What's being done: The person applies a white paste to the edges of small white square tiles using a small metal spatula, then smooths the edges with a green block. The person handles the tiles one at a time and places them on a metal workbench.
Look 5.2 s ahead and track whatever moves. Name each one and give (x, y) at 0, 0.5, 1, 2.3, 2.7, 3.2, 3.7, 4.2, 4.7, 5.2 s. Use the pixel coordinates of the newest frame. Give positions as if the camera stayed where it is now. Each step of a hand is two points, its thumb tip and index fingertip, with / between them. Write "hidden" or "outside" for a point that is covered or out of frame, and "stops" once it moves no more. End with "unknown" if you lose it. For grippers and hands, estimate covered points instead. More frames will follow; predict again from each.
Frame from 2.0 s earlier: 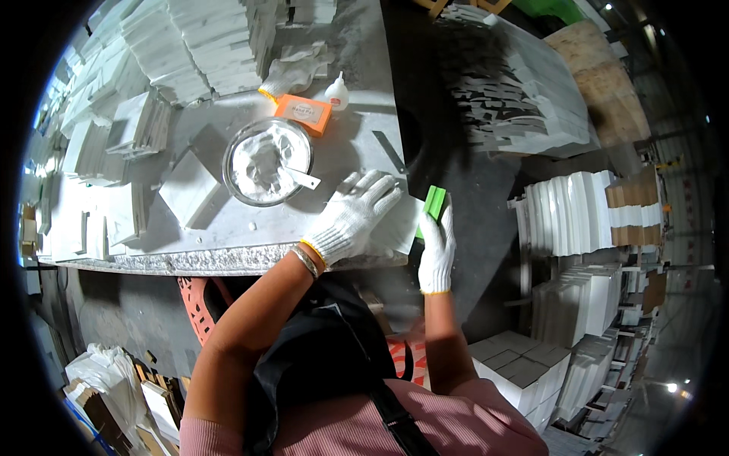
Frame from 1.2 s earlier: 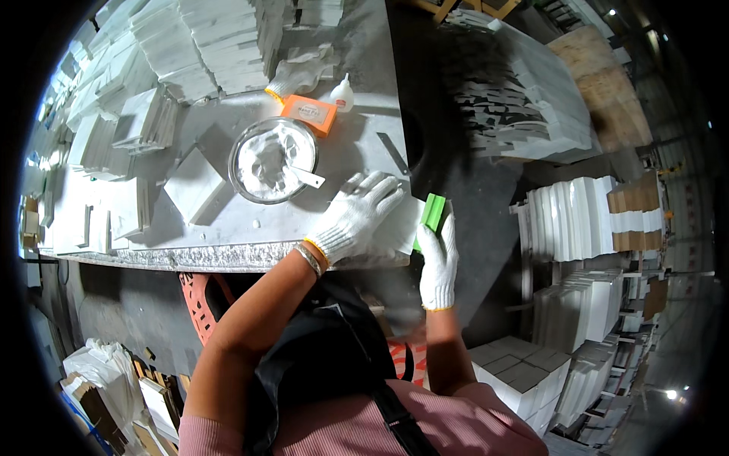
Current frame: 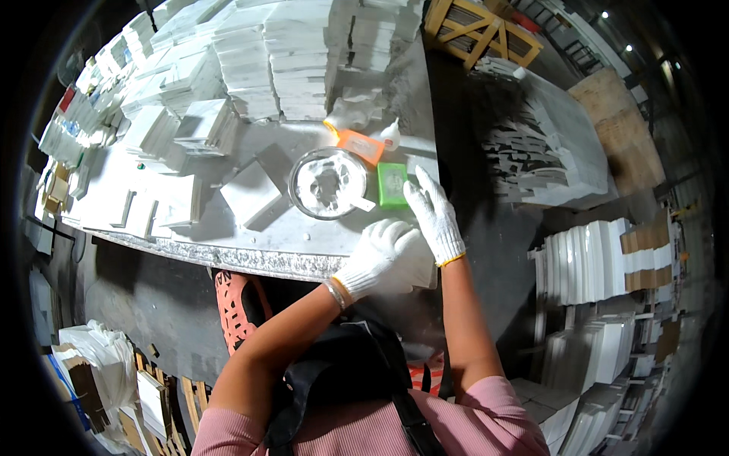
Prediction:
white square tile: (410, 262) (417, 282) (415, 285) (361, 239) (326, 226) (323, 226) (322, 228) (329, 231) stops
small metal spatula: (361, 203) (361, 203) (361, 203) (361, 203) (352, 208) (341, 213) (331, 227) (304, 230) (323, 233) (335, 223)
left hand: (406, 280)/(415, 227) (408, 311)/(415, 248) (407, 308)/(389, 237) (344, 250)/(348, 234) (310, 240)/(313, 221) (315, 235)/(317, 221) (315, 237)/(319, 222) (315, 234)/(319, 220) (314, 238)/(319, 223) (317, 241)/(318, 220)
right hand: (411, 190)/(422, 171) (452, 239)/(469, 218) (437, 282)/(433, 268) (422, 217)/(421, 201) (355, 202)/(357, 193) (371, 211)/(354, 196) (361, 225)/(341, 209) (334, 221)/(313, 211) (357, 225)/(333, 211) (365, 227)/(350, 215)

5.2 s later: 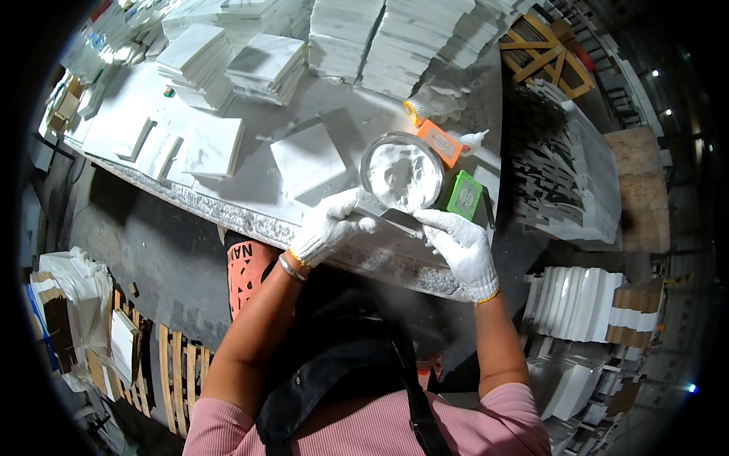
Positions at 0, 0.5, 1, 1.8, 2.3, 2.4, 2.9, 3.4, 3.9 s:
white square tile: (385, 222) (385, 220) (386, 219) (390, 218) (381, 220) (390, 212) (390, 262) (397, 241) (386, 217)
small metal spatula: (402, 219) (404, 213) (415, 209) (438, 206) (395, 224) (451, 225) (436, 297) (436, 252) (434, 211)
left hand: (370, 229)/(377, 208) (368, 228)/(377, 211) (370, 229)/(378, 213) (365, 228)/(380, 209) (372, 219)/(378, 206) (375, 215)/(379, 204) (391, 239)/(405, 236) (380, 251)/(392, 225) (366, 227)/(378, 210)
right hand: (432, 232)/(420, 215) (428, 232)/(422, 213) (429, 238)/(427, 212) (447, 236)/(447, 211) (410, 255)/(413, 222) (442, 254)/(450, 223) (438, 295)/(429, 278) (417, 248)/(414, 240) (447, 228)/(444, 213)

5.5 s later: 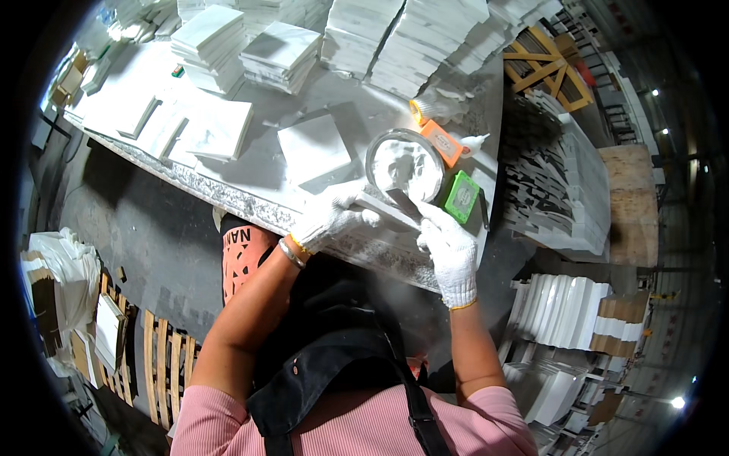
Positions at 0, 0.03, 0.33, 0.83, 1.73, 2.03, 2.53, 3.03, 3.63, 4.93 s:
white square tile: (387, 213) (387, 213) (389, 213) (393, 211) (393, 209) (387, 222) (387, 247) (382, 260) (371, 243) (375, 232)
small metal spatula: (404, 204) (407, 205) (409, 206) (429, 208) (352, 201) (469, 219) (441, 237) (404, 251) (410, 239) (396, 233)
left hand: (373, 222)/(376, 206) (374, 222)/(376, 206) (371, 221)/(377, 207) (370, 219)/(375, 204) (368, 205)/(373, 194) (377, 205)/(383, 199) (386, 219)/(389, 222) (386, 225)/(385, 228) (385, 218)/(381, 212) (370, 259)/(372, 206)
right hand: (425, 228)/(423, 210) (427, 228)/(425, 210) (424, 232)/(426, 212) (442, 233)/(441, 213) (367, 230)/(367, 205) (467, 246)/(471, 228) (453, 247)/(447, 239) (434, 262)/(423, 248) (430, 252)/(425, 234) (412, 250)/(407, 230)

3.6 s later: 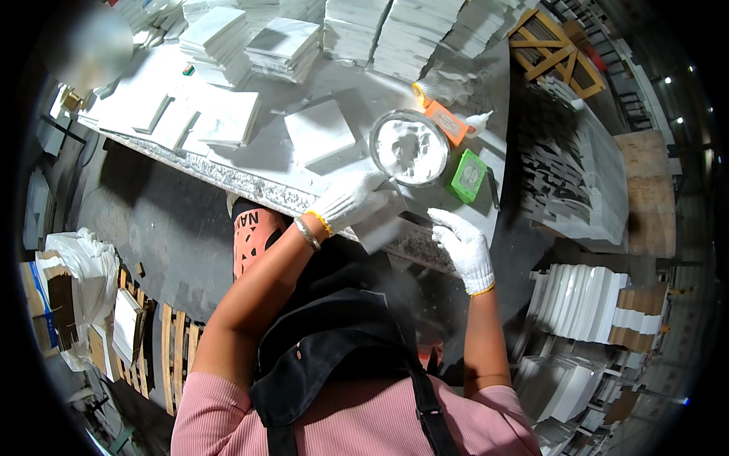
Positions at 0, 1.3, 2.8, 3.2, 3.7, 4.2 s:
small metal spatula: (417, 219) (403, 214) (407, 213) (401, 220) (399, 217) (437, 162)
left hand: (390, 197)/(386, 191) (377, 239)/(377, 186) (377, 241)/(378, 186) (375, 239)/(380, 185) (375, 241)/(379, 182) (381, 238)/(379, 175)
right hand: (438, 231)/(432, 213) (420, 230)/(414, 210) (417, 231)/(415, 207) (416, 237)/(408, 214) (407, 234)/(405, 211) (455, 188)/(454, 171)

